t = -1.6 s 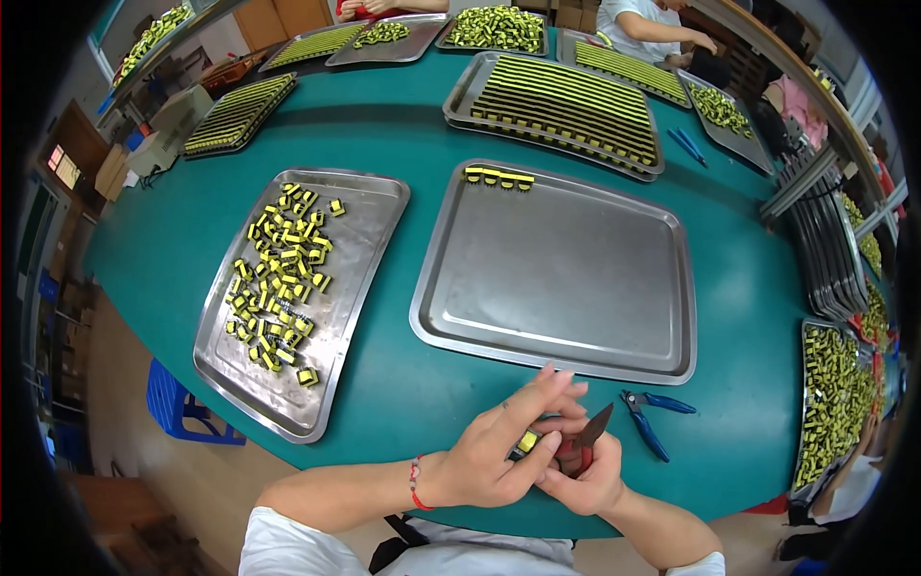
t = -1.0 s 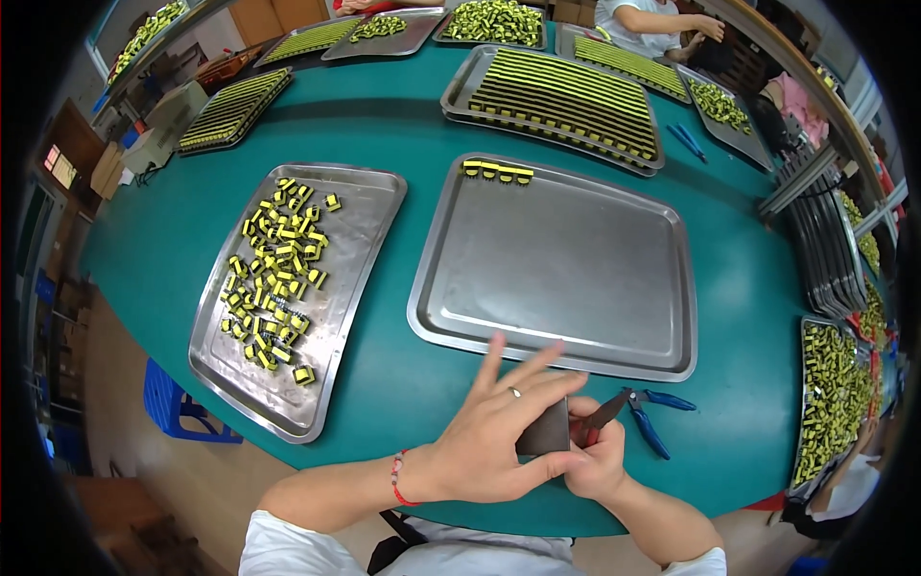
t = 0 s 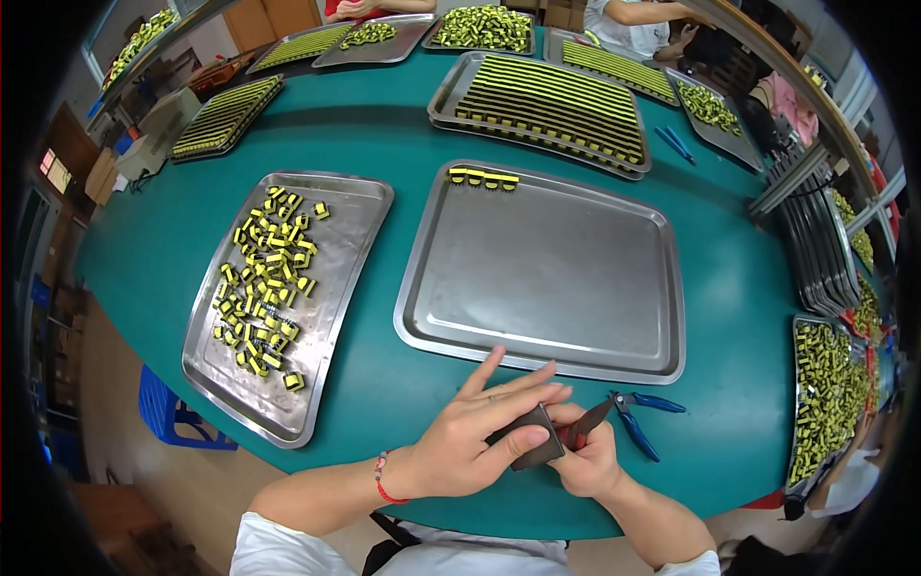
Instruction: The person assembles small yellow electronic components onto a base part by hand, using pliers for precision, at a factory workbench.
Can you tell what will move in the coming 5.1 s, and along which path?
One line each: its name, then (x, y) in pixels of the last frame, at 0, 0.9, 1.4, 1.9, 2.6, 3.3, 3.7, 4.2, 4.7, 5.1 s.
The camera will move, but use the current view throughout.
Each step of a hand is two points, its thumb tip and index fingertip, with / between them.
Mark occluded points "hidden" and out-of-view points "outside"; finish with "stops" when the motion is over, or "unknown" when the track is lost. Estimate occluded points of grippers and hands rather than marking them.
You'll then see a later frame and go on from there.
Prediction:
red-handled needle-nose pliers: (581, 428) (580, 447) (577, 440) (575, 435) (580, 434) (574, 439) (569, 445) (581, 440) (589, 485) (622, 435)
dark flat square block: (530, 438) (503, 453) (504, 437) (528, 434) (526, 442) (525, 440) (520, 431) (514, 419) (508, 408) (501, 400)
small yellow and black component: hidden (523, 446) (518, 429) hidden hidden hidden (528, 430) (540, 428) (556, 444) (572, 417)
left hand: (541, 440)/(558, 386) (546, 448)/(561, 391) (541, 433)/(546, 374) (554, 459)/(555, 376) (561, 456)/(548, 380) (552, 460)/(550, 383) (525, 435)/(552, 376) (482, 366)/(517, 349) (469, 348)/(560, 367) (453, 340)/(553, 351)
right hand: (536, 449)/(529, 418) (529, 454)/(539, 428) (517, 460)/(530, 419) (531, 441)/(532, 409) (535, 462)/(535, 420) (530, 449)/(532, 424) (518, 449)/(531, 416) (525, 444)/(542, 412) (528, 461)/(570, 442) (556, 442)/(586, 407)

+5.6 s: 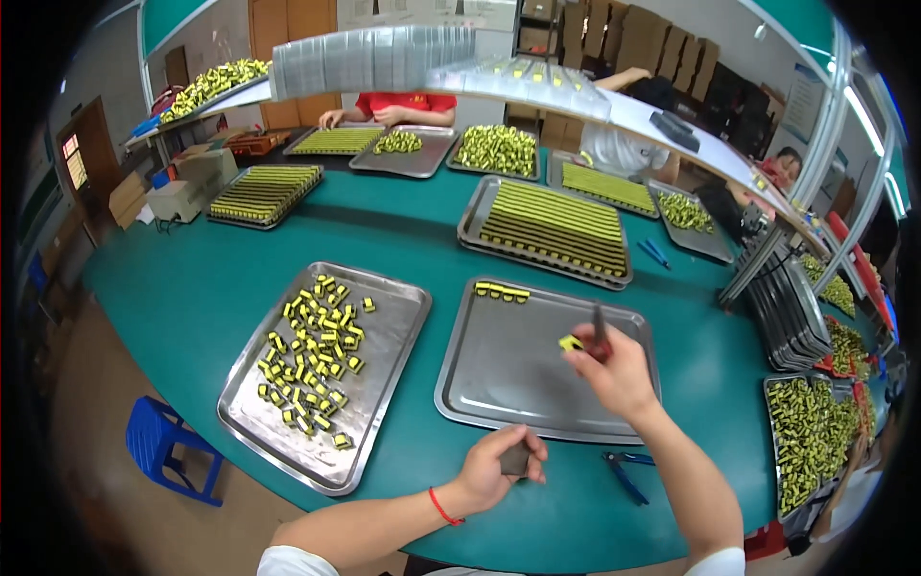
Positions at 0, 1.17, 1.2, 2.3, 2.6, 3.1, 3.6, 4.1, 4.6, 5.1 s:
red-handled needle-nose pliers: (600, 340) (764, 550) hidden hidden hidden (662, 517) (654, 504) (648, 491) (601, 428) (578, 457)
dark flat square block: (514, 459) (489, 427) (492, 420) hidden hidden (485, 397) (511, 444) (515, 448) (502, 435) (500, 437)
small yellow and black component: (570, 344) (538, 296) stops
small yellow and black component: hidden hidden hidden hidden hidden (518, 396) (540, 443) (546, 447) (533, 427) (530, 429)
left hand: (516, 428)/(535, 445) (507, 402)/(520, 404) (503, 399)/(515, 404) (345, 362)/(357, 346) (356, 350)/(352, 332) (518, 415)/(519, 392) (540, 459)/(542, 439) (550, 463)/(552, 439) (540, 440)/(541, 414) (538, 442)/(541, 418)
right hand: (571, 359)/(577, 339) (717, 525)/(689, 517) outside/(715, 567) unknown

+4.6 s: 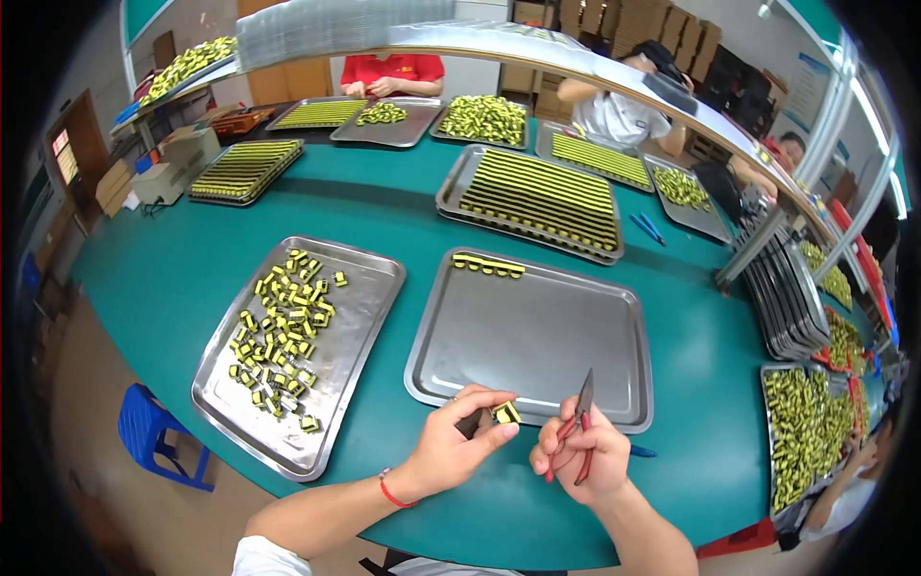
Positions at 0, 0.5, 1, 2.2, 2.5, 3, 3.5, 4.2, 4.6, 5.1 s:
red-handled needle-nose pliers: (580, 418) (555, 448) (540, 480) (521, 496) (518, 492) (515, 494) (524, 498) (552, 473) (560, 486) (550, 485)
dark flat square block: (471, 422) (469, 424) (478, 434) (488, 465) (486, 463) (482, 462) (481, 465) (480, 455) (486, 453) (502, 447)
small yellow and black component: (505, 415) (502, 417) (502, 424) (514, 458) (511, 452) (507, 454) (510, 459) (507, 450) (529, 469) (508, 468)
left hand: (512, 429)/(514, 401) (510, 431)/(514, 404) (510, 434)/(517, 404) (509, 461)/(526, 438) (508, 461)/(521, 436) (505, 461)/(514, 435) (511, 466)/(515, 442) (517, 458)/(514, 438) (466, 419)/(516, 433) (492, 434)/(545, 432)
right hand: (573, 435)/(569, 408) (550, 488)/(535, 451) (549, 508)/(516, 496) (524, 530)/(506, 518) (519, 529)/(500, 516) (520, 532)/(498, 522) (537, 528)/(512, 522) (514, 477)/(539, 448) (515, 481)/(540, 452) (503, 482)/(517, 456)

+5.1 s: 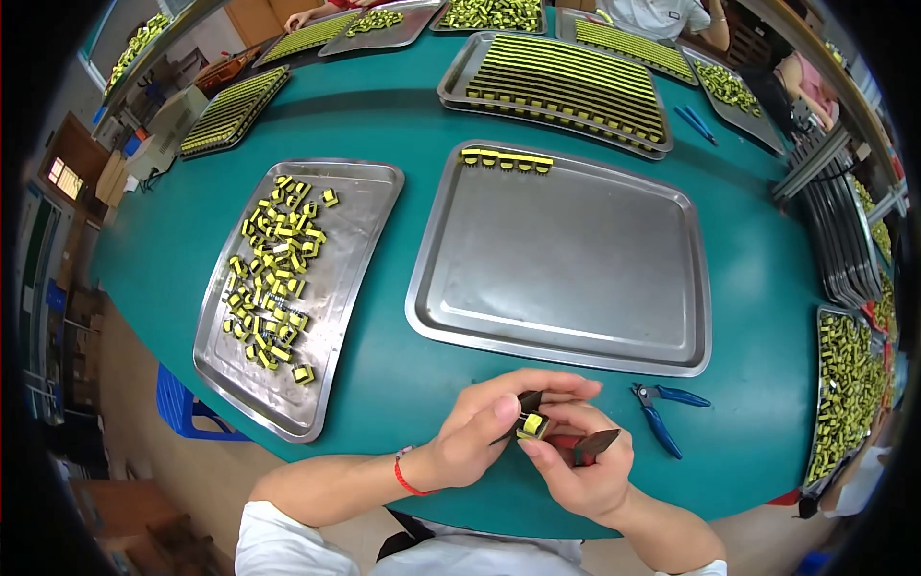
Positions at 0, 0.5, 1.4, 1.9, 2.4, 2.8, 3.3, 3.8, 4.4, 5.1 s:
red-handled needle-nose pliers: (583, 449) (577, 448) (608, 419) (605, 426) (594, 433) (590, 429) (612, 431) (588, 430) (583, 414) (580, 406)
dark flat square block: (521, 408) (522, 406) (499, 379) (506, 437) (501, 431) (544, 454) (550, 439) (533, 436) (530, 422) hidden
small yellow and black component: (532, 425) (547, 429) (507, 395) (519, 430) (516, 420) hidden hidden hidden hidden (538, 399)
left hand: (504, 398)/(580, 381) (541, 397)/(584, 377) (538, 392)/(545, 332) (549, 417)/(568, 370) (544, 413)/(557, 359) (574, 469)/(601, 376) (568, 472)/(584, 383) (542, 443)/(567, 392) (531, 404)/(551, 371) (533, 395)/(561, 359)
right hand: (526, 444)/(545, 410) (527, 439)/(547, 410) (559, 415)/(568, 408) (547, 441)/(563, 419) (532, 455)/(557, 415) (533, 447)/(541, 408) (556, 457)/(550, 423) (539, 452)/(530, 414) (535, 429)/(524, 394) (527, 406)/(536, 384)

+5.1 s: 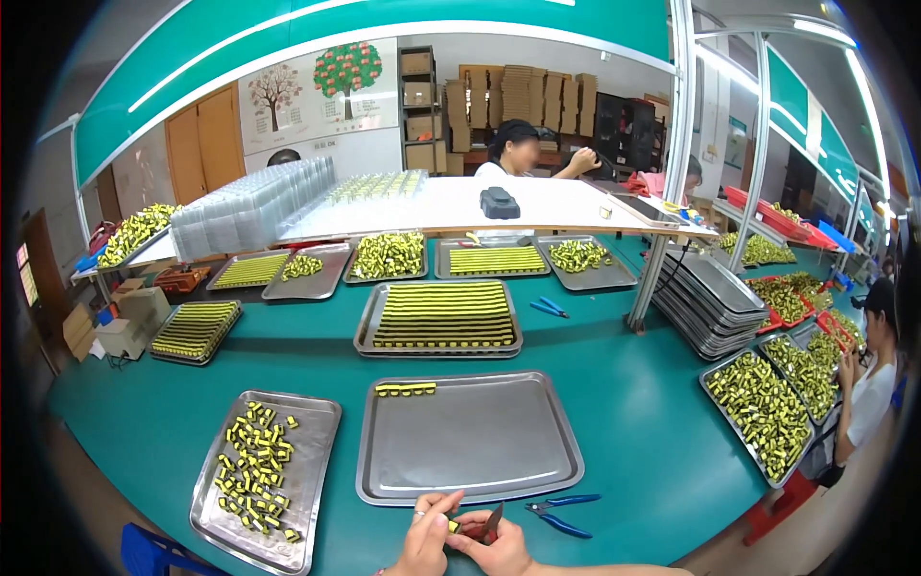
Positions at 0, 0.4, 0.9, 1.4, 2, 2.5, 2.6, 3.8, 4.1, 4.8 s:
red-handled needle-nose pliers: (489, 527) (494, 527) (498, 532) (498, 538) (512, 558) (510, 537) (512, 533) (515, 486) (471, 388) (451, 375)
dark flat square block: hidden hidden (449, 525) (452, 534) (443, 534) (440, 532) (442, 529) (442, 524) (461, 516) (468, 519)
small yellow and black component: (453, 526) (460, 524) (460, 527) (459, 530) (475, 528) (473, 523) (478, 519) (484, 474) (462, 398) (454, 386)
left hand: (441, 517)/(458, 498) (449, 516)/(453, 489) (483, 540)/(447, 486) (470, 535)/(474, 509) (464, 528)/(480, 522) (464, 527)/(473, 519) (464, 524)/(474, 515) (467, 520)/(466, 506) (474, 508)/(475, 502) (479, 510)/(479, 507)
right hand: (450, 534)/(454, 521) (461, 532)/(460, 516) (466, 547)/(459, 524) (462, 551)/(466, 531) (466, 545)/(484, 530) (470, 538)/(482, 519) (470, 534)/(485, 515) (485, 484)/(494, 470) (463, 402)/(476, 392) (453, 392)/(463, 377)

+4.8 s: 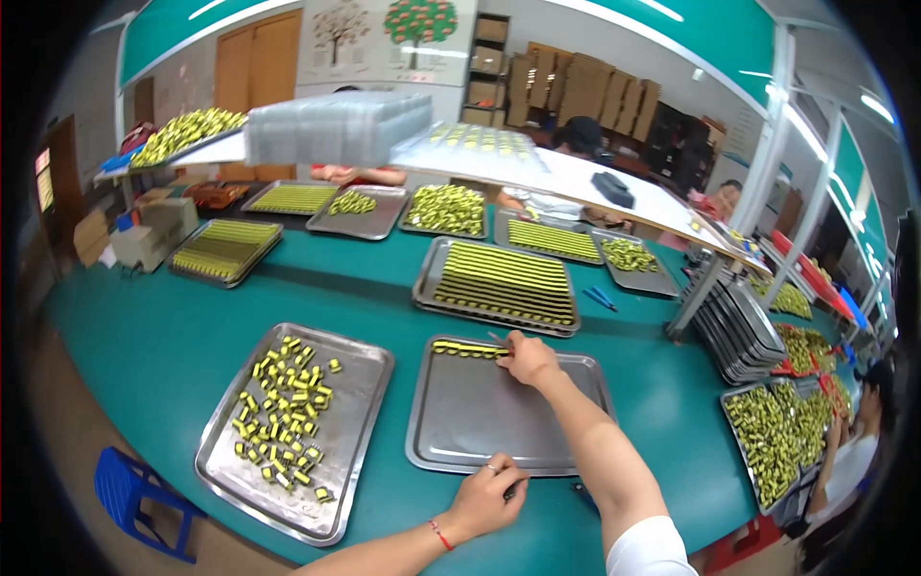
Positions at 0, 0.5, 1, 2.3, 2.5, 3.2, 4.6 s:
red-handled needle-nose pliers: (502, 343) (524, 512) (446, 527) (508, 499) (509, 501) (503, 510) (511, 516)
dark flat square block: (511, 491) hidden hidden (469, 477) (470, 474) (470, 488) (476, 492)
left hand: (523, 483)/(525, 479) (445, 412)/(458, 402) (306, 388)/(297, 384) (488, 477)/(486, 465) (497, 474)/(495, 459) (499, 493)/(496, 477) (500, 492)/(502, 467)
right hand: (501, 360)/(513, 347) (529, 507)/(515, 518) (466, 541)/(442, 524) (507, 532)/(483, 510) (511, 530)/(491, 513) (512, 539)/(486, 526) (527, 552)/(500, 537)

